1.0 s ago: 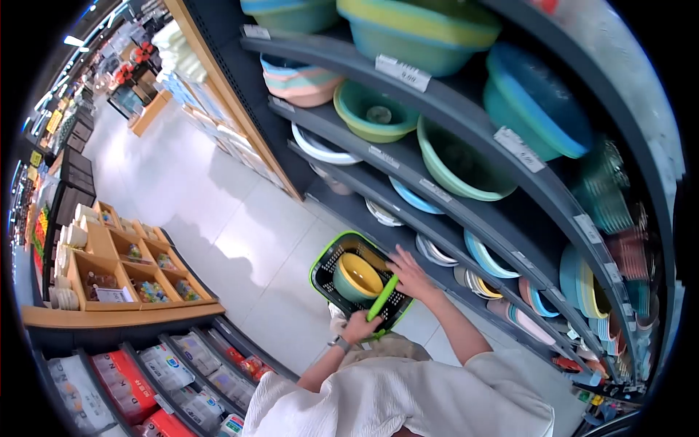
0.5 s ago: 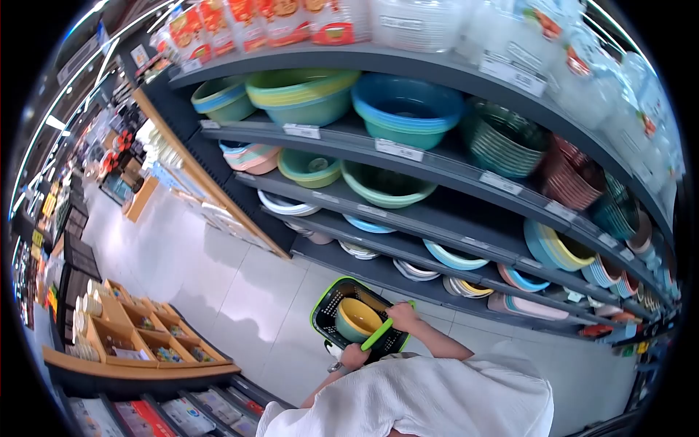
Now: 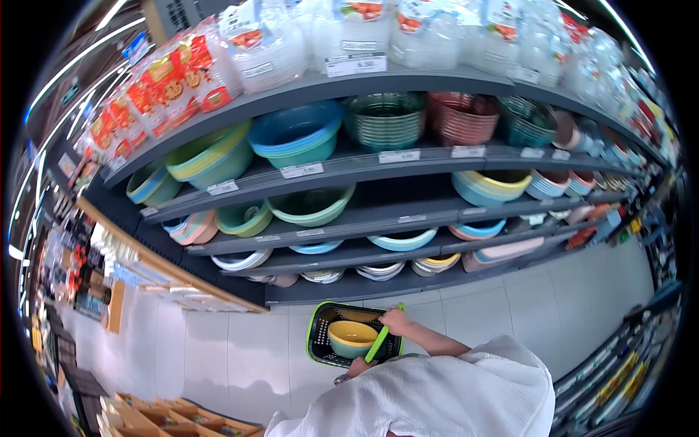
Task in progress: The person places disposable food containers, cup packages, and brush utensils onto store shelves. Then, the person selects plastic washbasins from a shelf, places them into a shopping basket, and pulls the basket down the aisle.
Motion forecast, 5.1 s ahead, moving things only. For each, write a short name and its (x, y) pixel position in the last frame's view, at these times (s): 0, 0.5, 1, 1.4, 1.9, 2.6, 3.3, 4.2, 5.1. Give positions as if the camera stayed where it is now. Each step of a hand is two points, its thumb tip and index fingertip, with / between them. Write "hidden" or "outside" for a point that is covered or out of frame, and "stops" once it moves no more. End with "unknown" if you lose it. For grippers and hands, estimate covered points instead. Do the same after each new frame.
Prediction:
black and green shopping basket: (352, 335) (336, 357) (352, 373) (373, 371) (414, 380) (484, 399) (468, 399) (412, 421) (334, 427)
left hand: (377, 361)/(364, 365) (361, 387)/(353, 387) (366, 405)/(361, 401) (371, 409)/(369, 405) (404, 430)/(400, 424) (415, 422)/(416, 417) (382, 402)/(384, 398) (327, 402)/(332, 398) (267, 389)/(271, 387)
right hand: (386, 325)/(386, 323) (384, 361)/(382, 358) (397, 389)/(398, 386) (412, 403)/(414, 401) (435, 414)/(435, 412) outside (385, 434)/(385, 435) (329, 436)/(332, 435) (257, 421)/(261, 423)

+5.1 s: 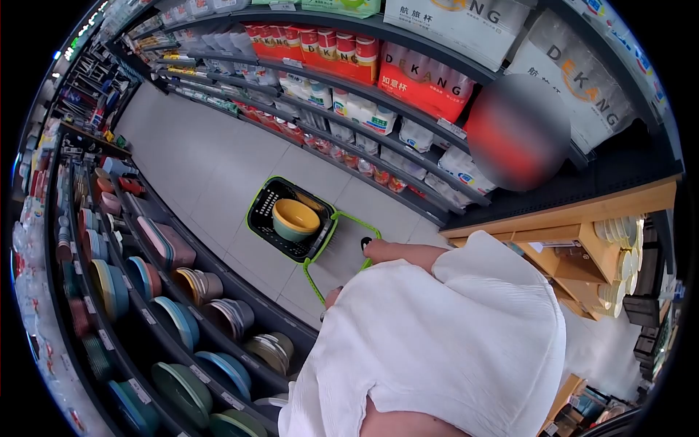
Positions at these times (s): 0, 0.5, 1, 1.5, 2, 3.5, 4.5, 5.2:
black and green shopping basket: (292, 220) (305, 255) (321, 258) (355, 248) (368, 243) (366, 243) (358, 217) (348, 214)
left hand: (345, 291)/(342, 291) (367, 326)/(363, 324) (387, 331)/(382, 327) (417, 314)/(413, 308) (412, 326)/(406, 322) (398, 315)/(396, 315) (400, 309)/(394, 307) (378, 284)/(372, 283)
right hand: (373, 262)/(372, 258) (391, 301)/(389, 298) (405, 298)/(404, 295) (444, 279)/(441, 276) (440, 291)/(440, 288) (441, 275)/(440, 268) (440, 271)/(437, 270) (419, 240)/(413, 232)

